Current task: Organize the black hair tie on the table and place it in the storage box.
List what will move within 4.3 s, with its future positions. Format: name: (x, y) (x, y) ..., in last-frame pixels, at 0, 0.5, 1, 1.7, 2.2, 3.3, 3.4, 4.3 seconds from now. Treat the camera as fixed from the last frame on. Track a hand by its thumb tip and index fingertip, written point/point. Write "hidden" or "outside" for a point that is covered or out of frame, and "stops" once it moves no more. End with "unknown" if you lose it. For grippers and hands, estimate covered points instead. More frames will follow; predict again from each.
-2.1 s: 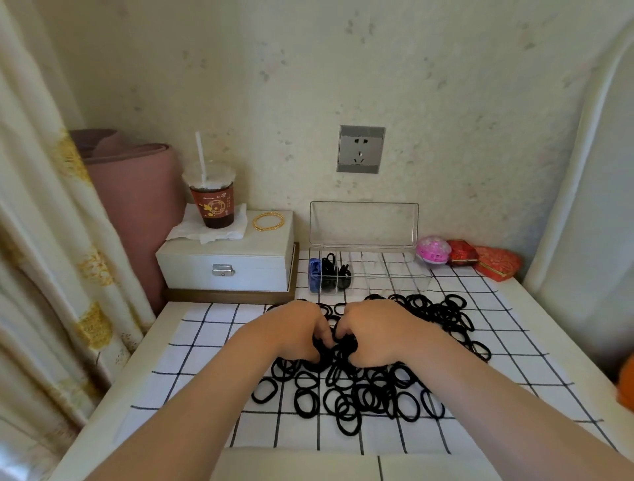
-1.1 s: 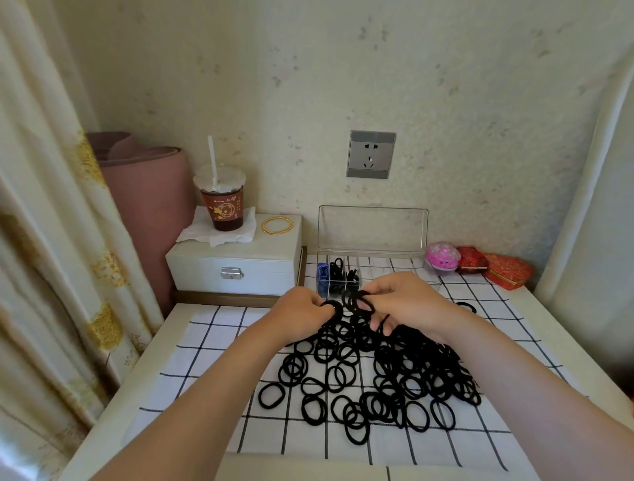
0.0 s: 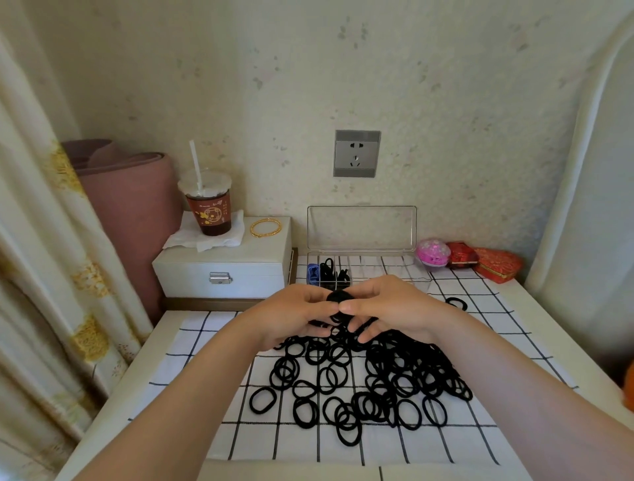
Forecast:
bunch of black hair ties: (340, 303) (343, 298) (338, 254) (341, 274) (337, 279) (343, 276) stops
left hand: (340, 305)/(348, 305) (343, 297)/(338, 290) (331, 289)/(328, 257) (334, 296)/(329, 258) (335, 301)/(331, 256) (341, 333)/(344, 336) (343, 328)/(345, 332) (305, 340)/(332, 334)
right hand: (339, 308)/(333, 300) (343, 297)/(344, 290) (337, 252)/(343, 259) (343, 266)/(347, 263) (339, 276)/(336, 270) (370, 319)/(359, 312) (374, 328)/(358, 318) (364, 311)/(372, 323)

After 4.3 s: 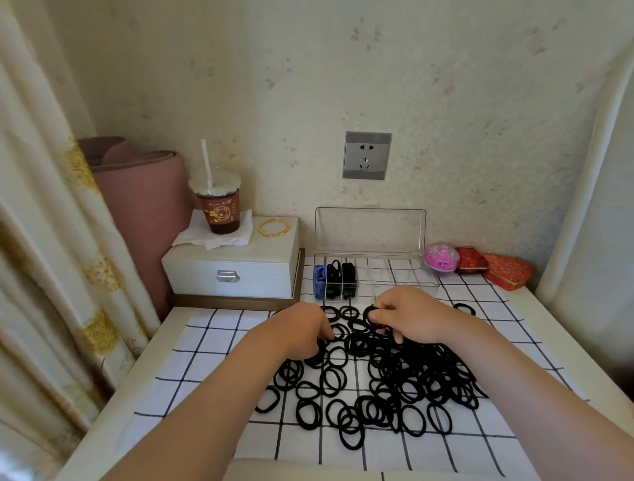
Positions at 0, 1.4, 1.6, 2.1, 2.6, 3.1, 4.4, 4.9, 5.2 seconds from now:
bunch of black hair ties: (371, 316) (350, 332) (350, 319) (340, 317) (347, 321) (352, 315) (363, 272) (365, 278) (364, 289)
left hand: (310, 341)/(337, 336) (339, 334)/(336, 331) (334, 321)/(336, 318) (340, 322)/(349, 322) (354, 307)/(361, 315) (352, 311)/(351, 299) (354, 296)/(349, 261) (358, 298)/(352, 265) (360, 299)/(355, 265)
right hand: (370, 314)/(377, 327) (357, 335)/(355, 329) (359, 321)/(350, 315) (338, 315)/(331, 309) (348, 312)/(342, 306) (352, 316)/(345, 300) (365, 267)/(370, 272) (375, 273)/(364, 256) (365, 292)/(359, 281)

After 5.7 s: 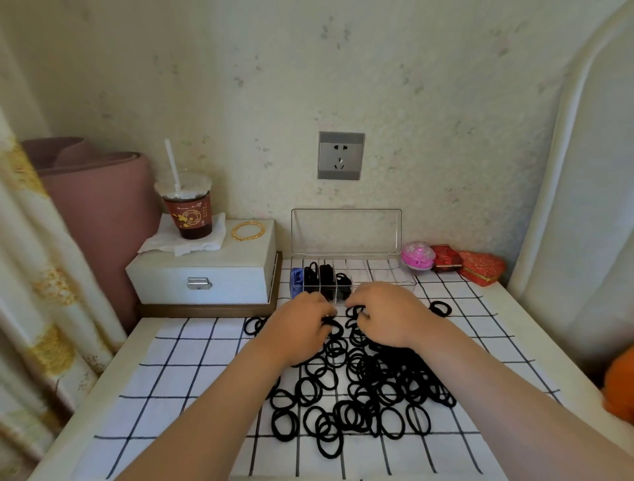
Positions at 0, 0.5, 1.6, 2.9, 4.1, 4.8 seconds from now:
bunch of black hair ties: hidden (354, 325) (303, 316) (282, 346) (329, 313) (326, 315)
left hand: (332, 320)/(338, 309) (337, 318)/(331, 324) (256, 318)/(263, 305) (258, 330)/(238, 344) (333, 307)/(336, 310) (327, 299)/(325, 304)
right hand: (362, 312)/(342, 304) (360, 322)/(349, 316) (304, 316)/(299, 309) (294, 344)/(300, 341) (332, 313)/(331, 313) (324, 311)/(322, 310)

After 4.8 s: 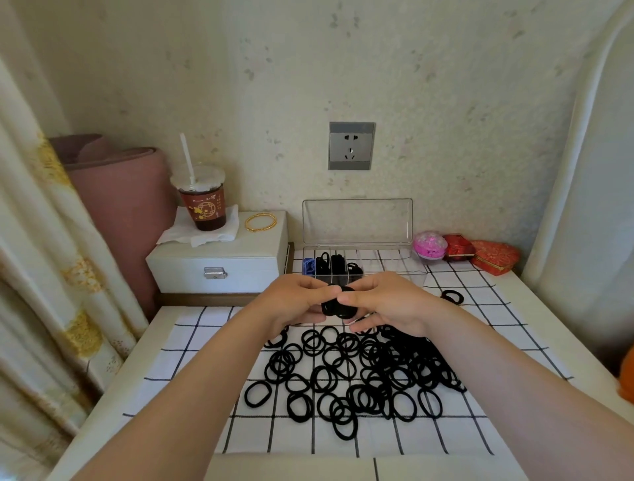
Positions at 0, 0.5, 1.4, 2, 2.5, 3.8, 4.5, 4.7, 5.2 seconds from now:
bunch of black hair ties: (339, 303) (352, 281) (353, 265) (349, 268) (352, 270) (353, 264) stops
bunch of black hair ties: hidden hidden hidden hidden hidden (337, 351) (322, 321) (319, 308) (294, 311)
left hand: (339, 287)/(337, 292) (335, 264)/(340, 278) (352, 271)/(349, 242) (357, 276)/(343, 238) (350, 280)/(346, 241) (315, 346)/(317, 337) (289, 324)/(285, 330) (286, 302)/(288, 306) (273, 322)/(282, 319)
right hand: (337, 298)/(334, 298) (346, 275)/(347, 273) (355, 258)/(359, 260) (352, 271)/(354, 274) (360, 270)/(344, 265) (346, 346)/(332, 343) (325, 315)/(335, 323) (319, 304)/(319, 306) (299, 305)/(300, 302)

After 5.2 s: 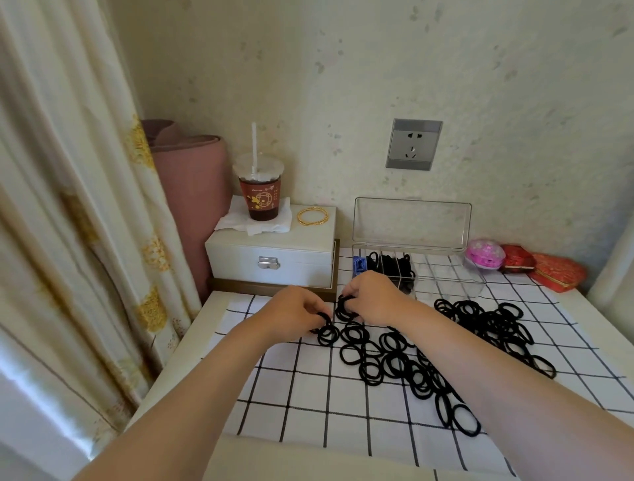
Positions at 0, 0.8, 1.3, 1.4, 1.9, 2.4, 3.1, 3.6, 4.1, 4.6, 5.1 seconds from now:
bunch of black hair ties: (345, 308) (356, 319) (351, 336) (355, 333) (385, 303) (402, 303) (412, 297) (431, 259) (423, 276) (425, 282) (436, 278)
left hand: (325, 317)/(334, 315) (325, 306)/(333, 306) (325, 303)/(330, 300) (327, 302)/(331, 299) (382, 299)/(388, 295) (395, 300)/(406, 295) (403, 286)/(402, 283) (399, 258)/(410, 244) (422, 284)/(420, 258) (415, 287)/(417, 256) (402, 303)/(409, 294)
right hand: (348, 303)/(348, 300) (363, 315)/(349, 316) (355, 330)/(348, 327) (361, 325)/(351, 323) (387, 302)/(377, 302) (398, 301)/(394, 299) (407, 290)/(400, 291) (427, 254)/(427, 254) (427, 270)/(418, 280) (429, 284)/(422, 291) (427, 297)/(408, 297)

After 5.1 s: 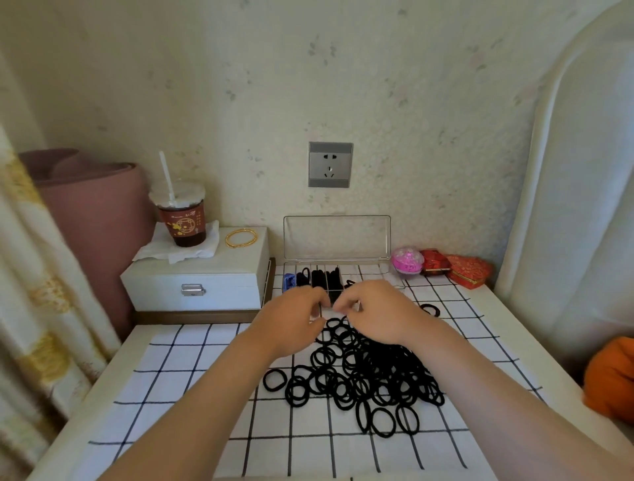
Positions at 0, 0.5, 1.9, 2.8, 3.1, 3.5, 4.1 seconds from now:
bunch of black hair ties: hidden (320, 371) (337, 391) (321, 332) (326, 331) (322, 333) (326, 322)
left hand: (324, 317)/(331, 307) (276, 372)/(285, 361) (298, 384)/(302, 379) (319, 332)/(324, 326) (322, 321)/(331, 325) (320, 328)/(331, 323) (321, 311)/(322, 304)
right hand: (346, 308)/(330, 310) (330, 366)/(312, 366) (344, 387)/(323, 373) (328, 331)/(315, 328) (330, 330)/(323, 324) (323, 334)/(321, 326) (325, 319)/(319, 319)

